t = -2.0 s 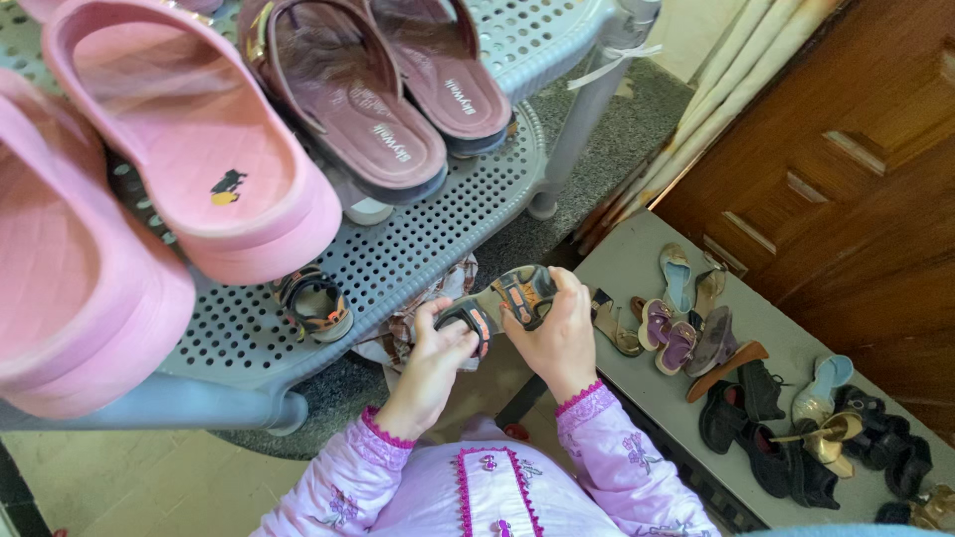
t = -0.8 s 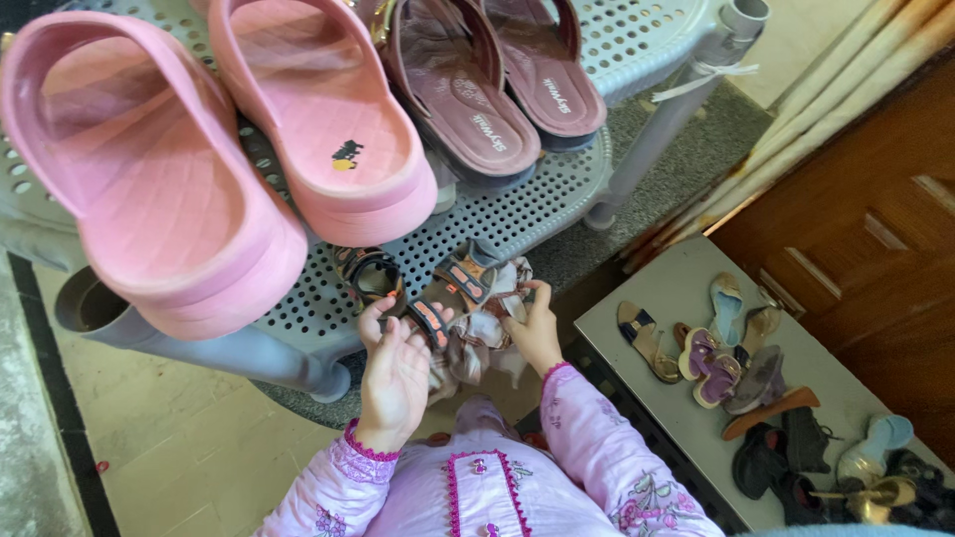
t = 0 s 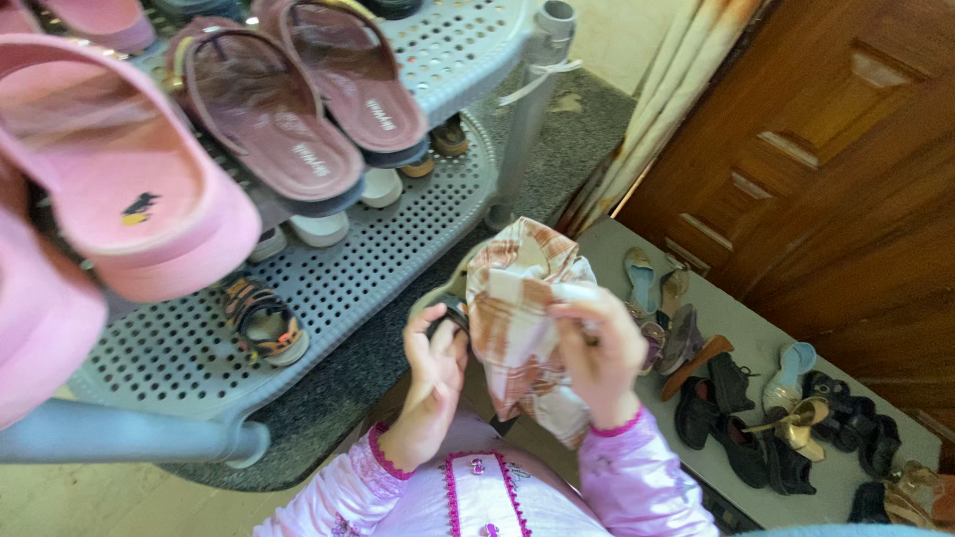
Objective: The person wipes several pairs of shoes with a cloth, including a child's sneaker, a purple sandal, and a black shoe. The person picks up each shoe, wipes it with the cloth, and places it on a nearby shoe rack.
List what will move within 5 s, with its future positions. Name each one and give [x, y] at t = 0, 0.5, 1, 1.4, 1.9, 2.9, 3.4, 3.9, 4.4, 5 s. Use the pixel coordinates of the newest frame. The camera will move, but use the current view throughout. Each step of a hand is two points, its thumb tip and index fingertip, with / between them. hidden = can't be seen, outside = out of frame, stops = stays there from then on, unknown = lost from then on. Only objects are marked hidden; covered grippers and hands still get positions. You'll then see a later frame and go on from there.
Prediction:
grey and orange child's sandal: [452, 298] [558, 258] [616, 268] [618, 272] [545, 288] [501, 309] [512, 303] [481, 300] [498, 321] [523, 369]
brown and white plaid cloth: [530, 321] outside outside outside hidden [686, 418] [751, 431] [679, 363] [728, 385] [730, 382]
left hand: [437, 388]/[437, 300] [541, 382]/[515, 274] [594, 394]/[548, 283] [614, 406]/[566, 298] [549, 361]/[526, 324] [486, 374]/[454, 350] [499, 374]/[463, 336] [472, 337]/[454, 318] [493, 357]/[469, 329] [510, 384]/[513, 356]
right hand: [558, 310]/[560, 302] [567, 335]/[580, 309] [614, 344]/[633, 334] [616, 345]/[627, 331] [625, 313]/[637, 285] [597, 329]/[649, 356] [585, 316]/[637, 326] [641, 302]/[688, 287] [585, 358]/[566, 310] [574, 368]/[567, 328]

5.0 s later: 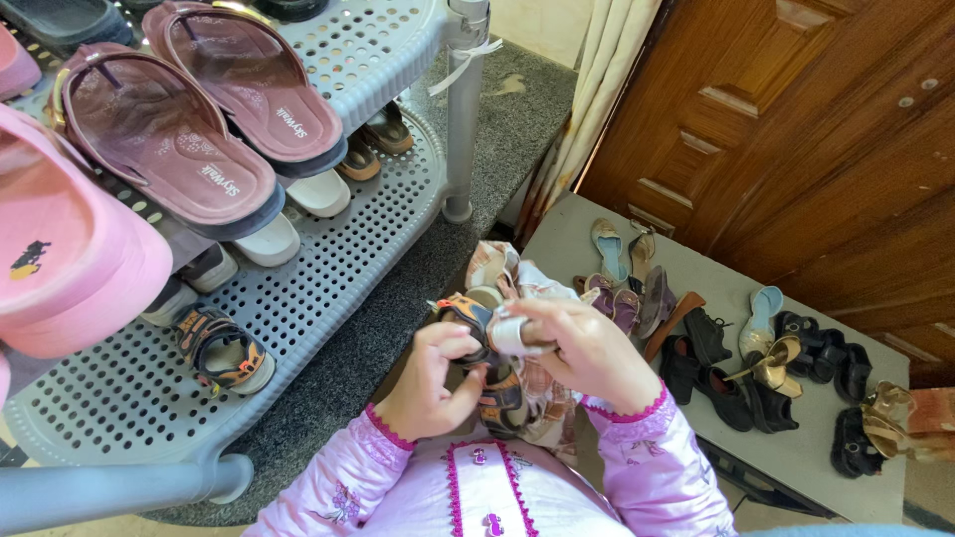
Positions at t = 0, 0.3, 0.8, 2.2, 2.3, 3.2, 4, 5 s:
grey and orange child's sandal: [482, 355] [483, 347] [475, 332] [433, 271] [448, 280] [477, 259] [461, 228] [482, 235]
brown and white plaid cloth: [530, 336] [535, 337] [530, 351] [553, 327] [539, 320] [500, 322] [490, 324] [512, 328]
left hand: [474, 372]/[468, 344] [479, 366]/[477, 345] [469, 367]/[464, 336] [428, 311]/[382, 284] [444, 318]/[400, 289] [381, 324]/[394, 275] [351, 288]/[396, 259] [381, 315]/[413, 261]
right hand: [530, 346]/[515, 307] [526, 348]/[521, 307] [535, 335]/[523, 281] [574, 292]/[610, 257] [555, 292]/[580, 278] [503, 314]/[525, 303] [475, 322]/[497, 310] [519, 319]/[535, 297]

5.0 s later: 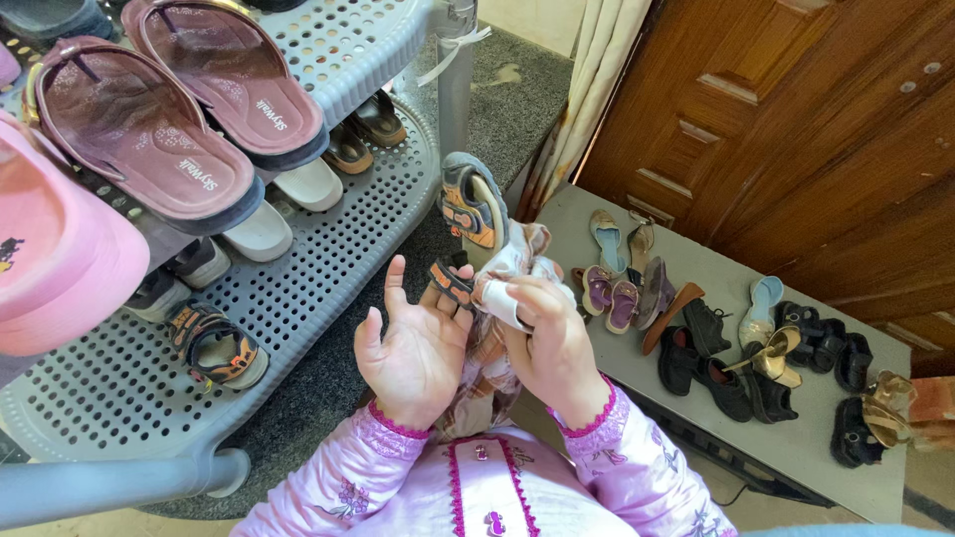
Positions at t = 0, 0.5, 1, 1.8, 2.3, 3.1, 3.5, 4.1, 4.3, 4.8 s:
grey and orange child's sandal: [469, 227] [487, 226] [505, 216] [558, 233] [544, 244] [457, 289] [440, 295] [440, 307] [431, 311] [259, 310]
brown and white plaid cloth: [500, 321] [536, 325] [629, 277] [741, 260] [678, 280] [488, 358] [449, 378] [432, 378] [430, 363] [288, 345]
left hand: [366, 309]/[399, 255] [383, 326]/[401, 251] [497, 356]/[454, 259] [594, 358]/[538, 276] [592, 370]/[539, 282] [503, 448]/[484, 338] [455, 435]/[425, 310] [407, 445]/[391, 312] [378, 448]/[370, 312] [214, 439]/[175, 350]
right hand: [507, 312]/[521, 289] [533, 292]/[558, 272] [523, 303]/[554, 288] [592, 255]/[626, 232] [618, 247]/[659, 217] [533, 270]/[563, 239] [547, 271]/[589, 249] [513, 296]/[538, 285] [520, 280]/[553, 260] [457, 246]/[498, 226]

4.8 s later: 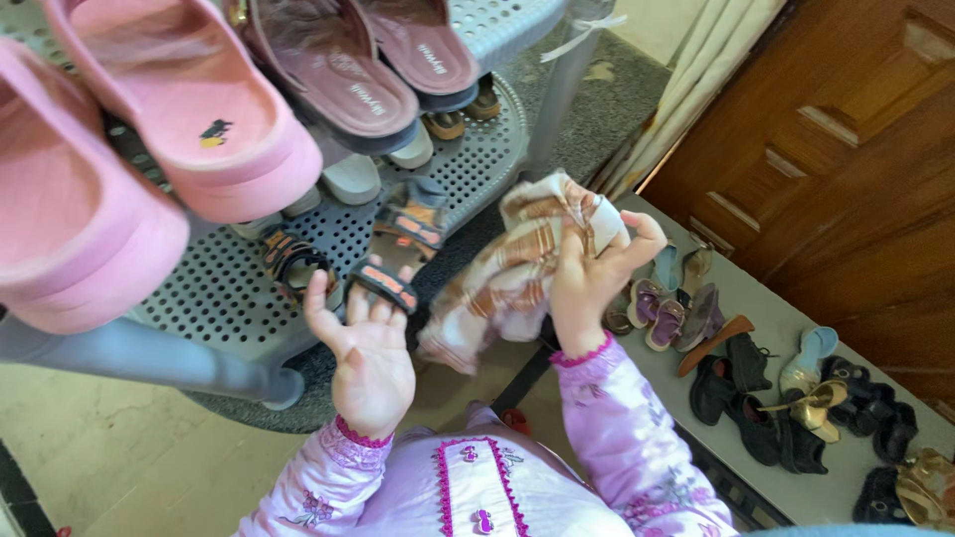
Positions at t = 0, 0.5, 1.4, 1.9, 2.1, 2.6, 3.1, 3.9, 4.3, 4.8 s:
grey and orange child's sandal: [398, 246] [316, 252] [304, 260] [347, 239] [375, 235] [380, 256] [373, 261] [370, 253] [345, 254] [345, 254]
brown and white plaid cloth: [515, 268] [434, 277] [428, 301] stops
left hand: [352, 354]/[312, 268] [264, 339]/[236, 268] [253, 317]/[248, 252] [277, 296]/[277, 242] [306, 268]/[313, 238] [317, 253]/[319, 230] [283, 284]/[269, 265] [315, 290]/[303, 265] [381, 295]/[337, 256] [622, 366]/[598, 326]
right hand: [573, 227]/[625, 215] [458, 260]/[483, 248] [414, 290]/[427, 251] [394, 300]/[413, 233] [381, 302]/[423, 220] [412, 271]/[426, 216] [398, 258]/[398, 210] [395, 257]/[406, 220] [450, 270]/[474, 237] [624, 341]/[657, 312]

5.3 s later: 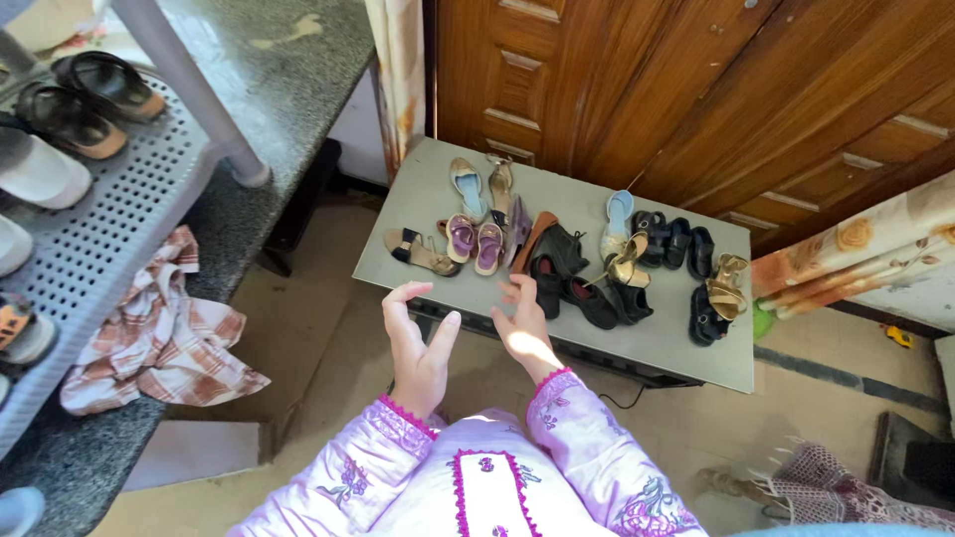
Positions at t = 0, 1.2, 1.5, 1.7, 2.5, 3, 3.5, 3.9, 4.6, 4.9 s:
purple child's sandal with gold bow: [460, 237] [460, 237] [468, 229] [468, 229] [464, 202] [436, 253] [362, 263] [252, 287] [138, 317] [132, 307]
left hand: [454, 318]/[425, 287] [395, 190]/[385, 176] [384, 188]/[376, 177] [385, 185]/[376, 174] [469, 223]/[425, 193] [437, 272]/[387, 254] [359, 285]/[300, 260] [235, 300]/[152, 278] [72, 338]/[19, 300] [40, 331]/outside
right hand: [495, 311]/[514, 278] [464, 244]/[475, 224] [468, 242]/[480, 217] [464, 233]/[482, 209] [485, 245]/[503, 212] [475, 301]/[476, 286] [394, 292]/[413, 257] [290, 311]/[278, 261] [121, 318]/[140, 248] [145, 299]/[165, 239]

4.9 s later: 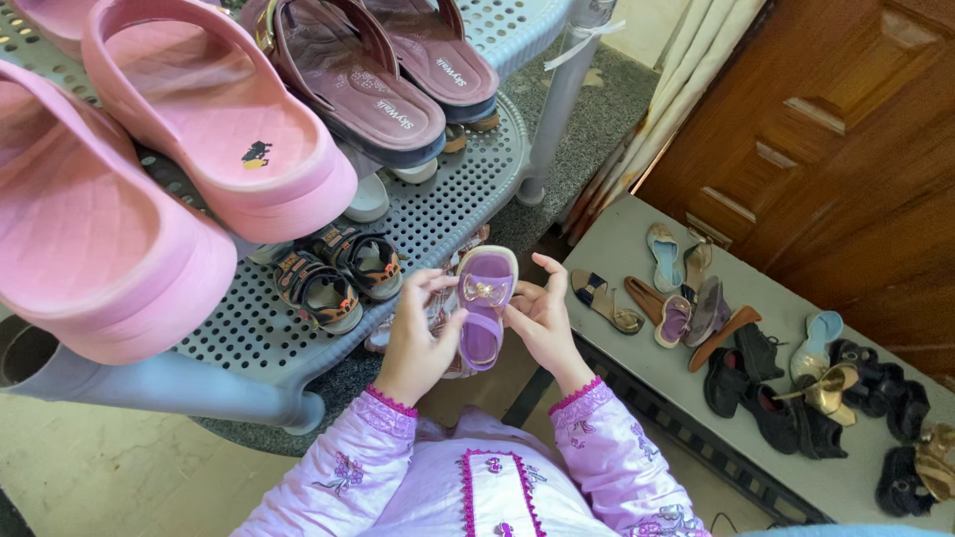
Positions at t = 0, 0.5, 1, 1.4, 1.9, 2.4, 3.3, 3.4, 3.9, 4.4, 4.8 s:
brown and white plaid cloth: [440, 298] [440, 298] [440, 298] [476, 298] [571, 305] [600, 350] [747, 357] [753, 355] [676, 355] [591, 344] [589, 339]
purple child's sandal with gold bow: [483, 306] [466, 311] [416, 325] [426, 329] [494, 323] [559, 332] [655, 352] [650, 329] [578, 276] [534, 266] [510, 263]
left hand: [462, 314]/[437, 272] [459, 313]/[441, 276] [412, 332]/[371, 296] [420, 335]/[379, 292] [488, 320]/[442, 268] [558, 333]/[543, 294] [649, 358]/[604, 296] [642, 333]/[592, 282] [579, 294]/[524, 265] [540, 290]/[479, 251] [495, 269]/[419, 242]
right hand: [505, 304]/[534, 258] [490, 308]/[497, 255] [452, 344]/[479, 283] [492, 314]/[490, 262] [603, 280]/[659, 217] [617, 317]/[609, 275] [757, 306]/[780, 276] [776, 301]/[873, 269] [696, 317]/[729, 263] [624, 306]/[643, 245] [632, 290]/[700, 246]

